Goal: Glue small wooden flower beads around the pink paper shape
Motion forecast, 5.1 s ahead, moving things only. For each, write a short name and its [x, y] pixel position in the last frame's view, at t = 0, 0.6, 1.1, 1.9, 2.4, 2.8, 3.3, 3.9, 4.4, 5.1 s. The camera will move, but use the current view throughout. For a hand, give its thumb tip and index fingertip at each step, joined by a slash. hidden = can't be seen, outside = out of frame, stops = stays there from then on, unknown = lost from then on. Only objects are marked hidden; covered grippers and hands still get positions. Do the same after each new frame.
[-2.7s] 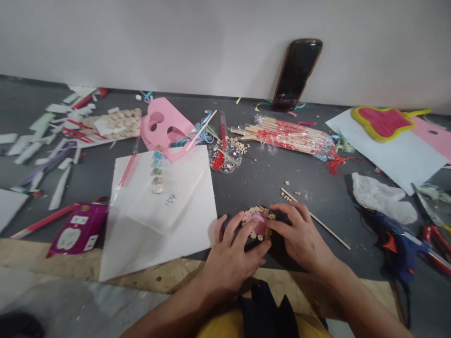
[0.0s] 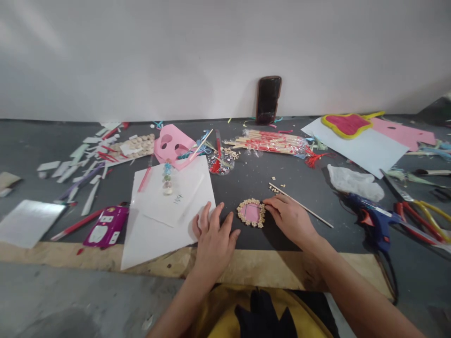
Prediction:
left hand: [235, 227]/[232, 214] [234, 227]/[232, 215] [234, 228]/[233, 215] [234, 228]/[233, 215] [234, 227]/[232, 215] [233, 228]/[232, 215] [233, 228]/[232, 215] [232, 228]/[232, 216] [233, 228]/[232, 216] [222, 205]/[226, 198]
right hand: [268, 204]/[262, 203] [265, 204]/[262, 204] [264, 201]/[262, 201] [265, 202]/[262, 204] [266, 203]/[262, 204] [263, 202]/[262, 204] [269, 202]/[263, 202] [267, 202]/[265, 205] [264, 204]/[263, 207] [277, 202]/[280, 209]

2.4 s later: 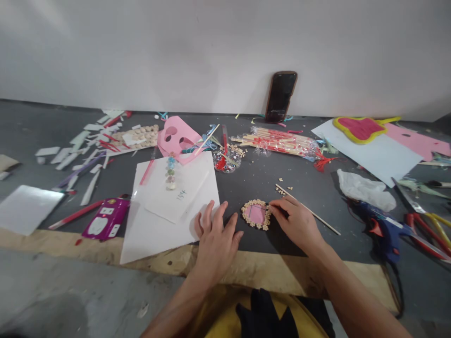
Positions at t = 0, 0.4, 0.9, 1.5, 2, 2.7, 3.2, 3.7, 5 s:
left hand: [238, 228]/[237, 215] [238, 229]/[237, 216] [238, 229]/[237, 216] [237, 229]/[236, 216] [238, 229]/[236, 216] [228, 205]/[232, 198] [241, 207]/[247, 204] [242, 212]/[249, 205] [251, 213]/[251, 204]
right hand: [272, 206]/[268, 206] [270, 204]/[268, 206] [276, 205]/[270, 204] [275, 205]/[271, 207] [270, 207]/[269, 209] [286, 206]/[289, 214] [266, 199]/[261, 193] [262, 195]/[256, 194] [263, 200]/[257, 196]

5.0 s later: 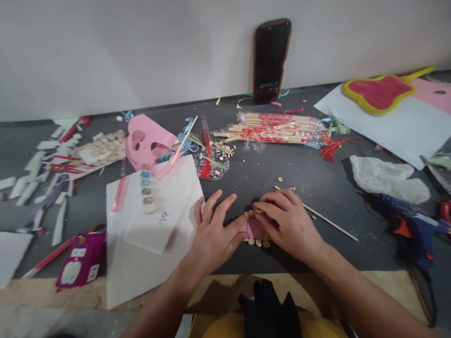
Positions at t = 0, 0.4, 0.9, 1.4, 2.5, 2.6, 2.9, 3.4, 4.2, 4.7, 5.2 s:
left hand: [247, 230]/[247, 216] [246, 229]/[247, 216] [246, 230]/[247, 216] [234, 225]/[238, 217] [256, 279]/[256, 247] [256, 278]/[257, 247] [248, 272]/[244, 242] [253, 261]/[232, 233] [251, 258]/[233, 231] [253, 260]/[233, 231] [254, 261]/[236, 231]
right hand: [260, 212]/[254, 206] [255, 213]/[249, 210] [255, 213]/[250, 210] [288, 204]/[280, 193] [282, 254]/[275, 237] [283, 254]/[274, 237] [284, 256]/[275, 239] [286, 227]/[275, 216] [286, 227]/[268, 217] [279, 218]/[270, 214] [281, 217]/[276, 218]

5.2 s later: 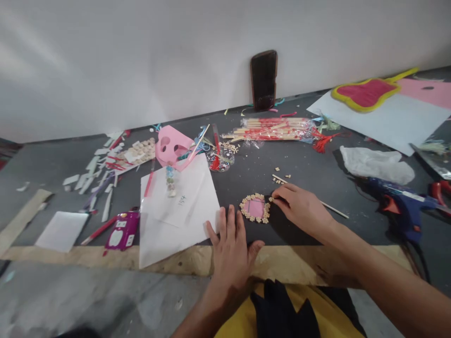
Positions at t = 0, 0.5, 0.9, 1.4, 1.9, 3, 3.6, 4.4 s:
right hand: [277, 198]/[273, 200] [280, 202]/[273, 199] [296, 187]/[291, 184] [271, 199]/[266, 199] [273, 200]/[268, 198] [274, 201]/[268, 198] [276, 203]/[270, 199] [275, 203]/[271, 201]

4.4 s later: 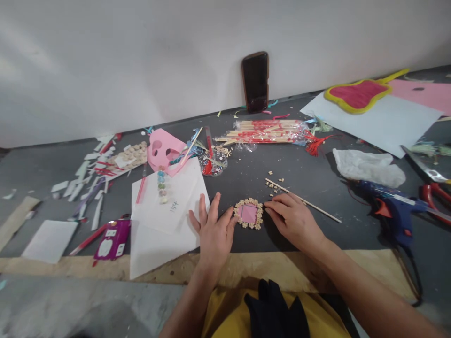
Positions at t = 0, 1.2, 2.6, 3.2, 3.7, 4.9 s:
left hand: [234, 216]/[235, 210] [239, 225]/[230, 209] stops
right hand: [268, 208]/[264, 205] [269, 207]/[263, 204] [255, 225]/[248, 220] [259, 225]/[254, 223] [270, 223]/[263, 218] [269, 208]/[262, 202]

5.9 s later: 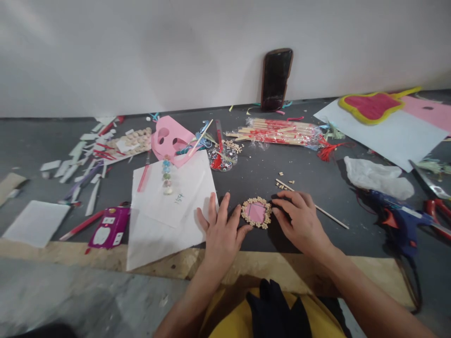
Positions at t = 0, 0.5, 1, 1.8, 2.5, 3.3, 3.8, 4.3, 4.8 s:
right hand: [275, 207]/[271, 202] [268, 203]/[271, 205] [270, 202]/[271, 201] [274, 208]/[268, 203] [312, 246]/[303, 237] stops

